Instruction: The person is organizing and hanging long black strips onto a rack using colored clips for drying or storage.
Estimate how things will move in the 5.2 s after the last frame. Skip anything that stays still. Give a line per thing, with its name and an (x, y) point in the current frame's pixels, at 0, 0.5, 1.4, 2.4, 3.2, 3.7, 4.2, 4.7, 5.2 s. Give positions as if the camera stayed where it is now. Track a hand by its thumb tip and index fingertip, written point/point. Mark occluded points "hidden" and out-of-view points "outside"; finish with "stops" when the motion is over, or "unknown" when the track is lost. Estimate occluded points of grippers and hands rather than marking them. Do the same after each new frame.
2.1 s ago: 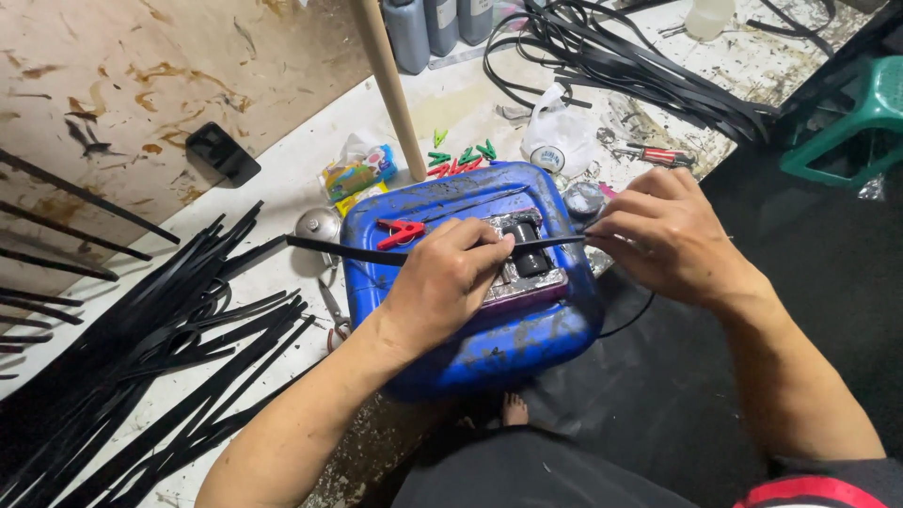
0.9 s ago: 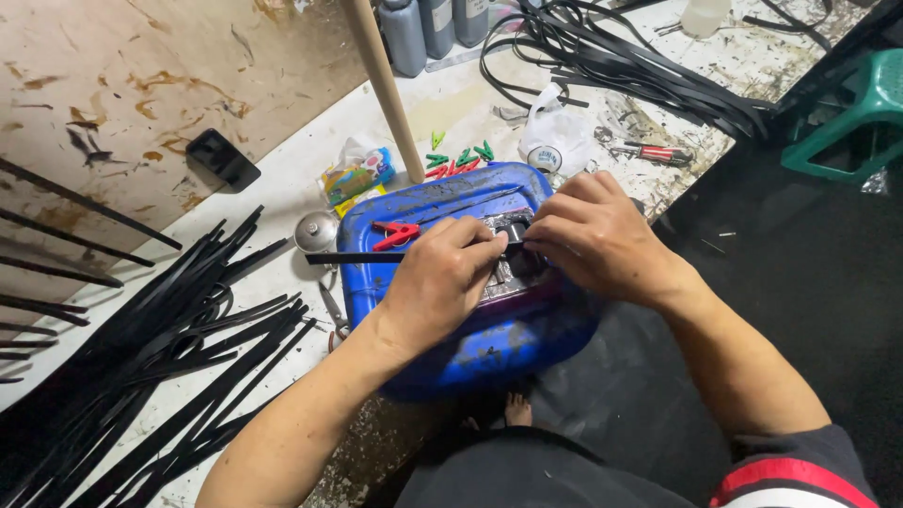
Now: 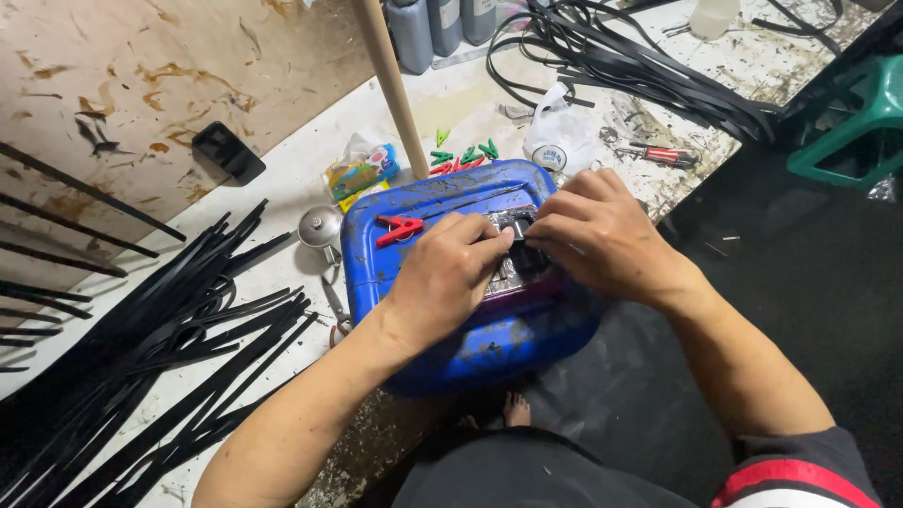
long black strip: (519, 241) (530, 240) (585, 226) (603, 319) outside outside outside outside outside
left hand: (502, 249)/(511, 250) (496, 254)/(515, 248) (506, 258)/(557, 224) (564, 333)/(557, 338) outside outside outside outside outside
right hand: (535, 238)/(542, 235) (544, 232)/(551, 235) (611, 220)/(616, 219) (651, 327)/(651, 322) outside outside outside outside outside

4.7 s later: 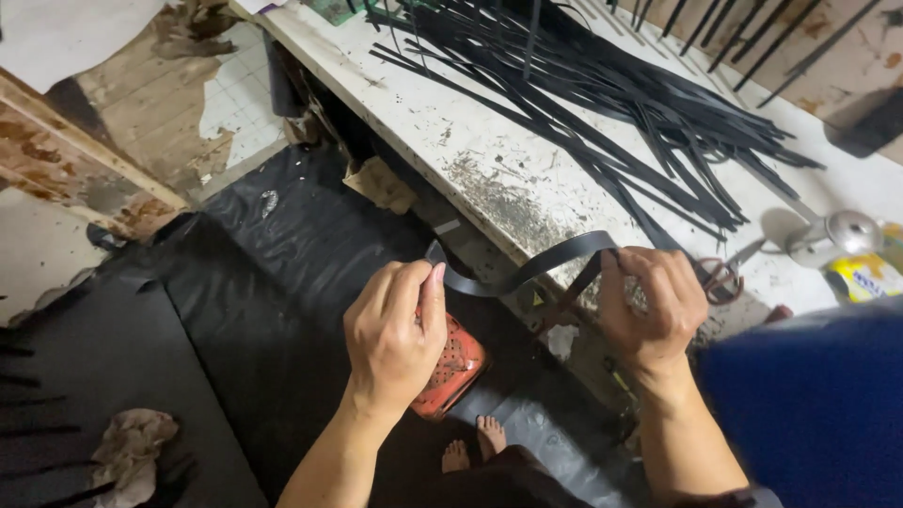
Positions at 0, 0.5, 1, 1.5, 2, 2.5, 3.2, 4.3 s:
long black strip: (562, 253) (526, 170) (493, 123) outside hidden hidden hidden hidden
left hand: (438, 267)/(433, 270) (401, 197)/(398, 209) (369, 132)/(366, 143) outside unknown
right hand: (608, 251)/(614, 260) (574, 164)/(584, 176) (541, 142)/(546, 155) outside outside outside unknown

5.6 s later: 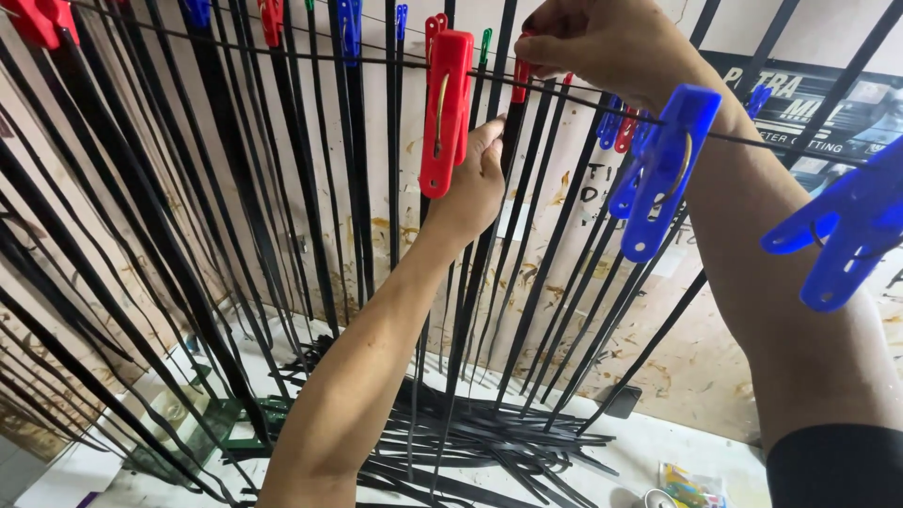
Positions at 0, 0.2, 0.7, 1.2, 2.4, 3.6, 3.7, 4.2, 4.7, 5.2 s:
long black strip: (471, 294) (467, 295) (467, 347) (467, 347) (467, 347) hidden hidden hidden hidden hidden
left hand: (499, 147)/(502, 120) (497, 151)/(499, 120) (495, 203)/(485, 154) (509, 462)/(519, 434) outside outside outside outside outside outside
right hand: (519, 51)/(523, 48) (529, 37)/(538, 25) (551, 111)/(561, 88) (542, 373)/(548, 364) outside outside outside outside outside outside

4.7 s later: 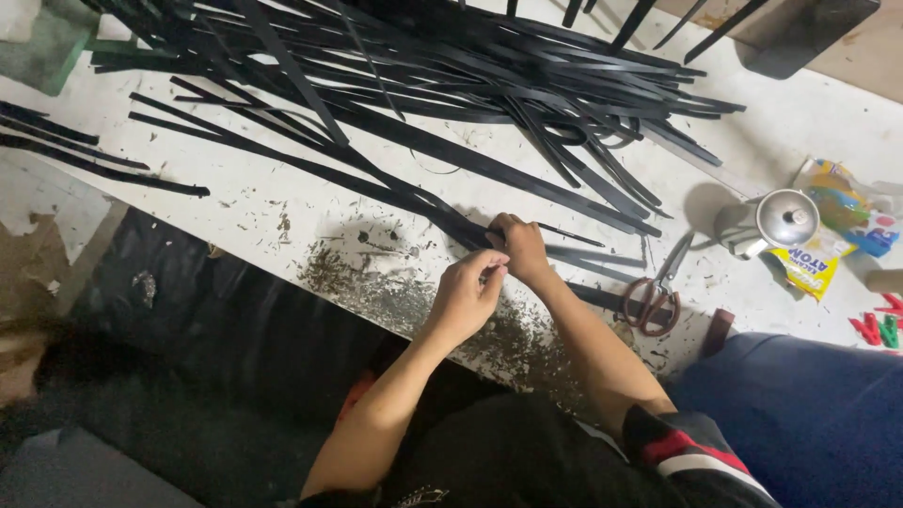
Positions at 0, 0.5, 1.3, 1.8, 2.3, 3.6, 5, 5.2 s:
long black strip: (459, 226) (571, 321) (627, 371) (629, 356) (667, 364) outside outside outside
short thin black stick: (567, 234) (567, 234) (581, 259) (630, 247) (701, 255) (737, 257) stops
left hand: (504, 271)/(509, 262) (557, 321)/(566, 306) (628, 383)/(634, 367) (629, 373)/(642, 351) (661, 378)/(683, 365) outside outside outside
right hand: (492, 237)/(494, 231) (583, 334)/(587, 319) (579, 262)/(577, 250) (626, 269)/(628, 266) (755, 305)/(732, 295) outside outside outside

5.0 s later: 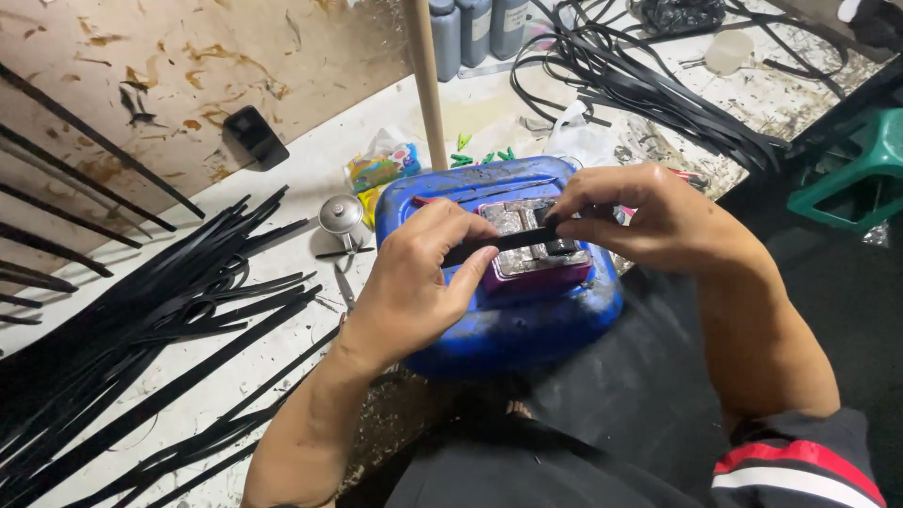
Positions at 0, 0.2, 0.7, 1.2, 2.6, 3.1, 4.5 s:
long black strip: (515, 238) (533, 229) (523, 228) (518, 227) (558, 224) (561, 223) (554, 227)
left hand: (492, 250)/(494, 240) (507, 243)/(511, 232) (501, 237)/(507, 232) (496, 237)/(502, 231) (528, 234)/(529, 242) stops
right hand: (560, 235)/(552, 228) (575, 225)/(564, 218) (556, 220)/(555, 222) (552, 219)/(550, 220) (601, 214)/(604, 220) (596, 215)/(599, 223) (578, 221)/(585, 225)

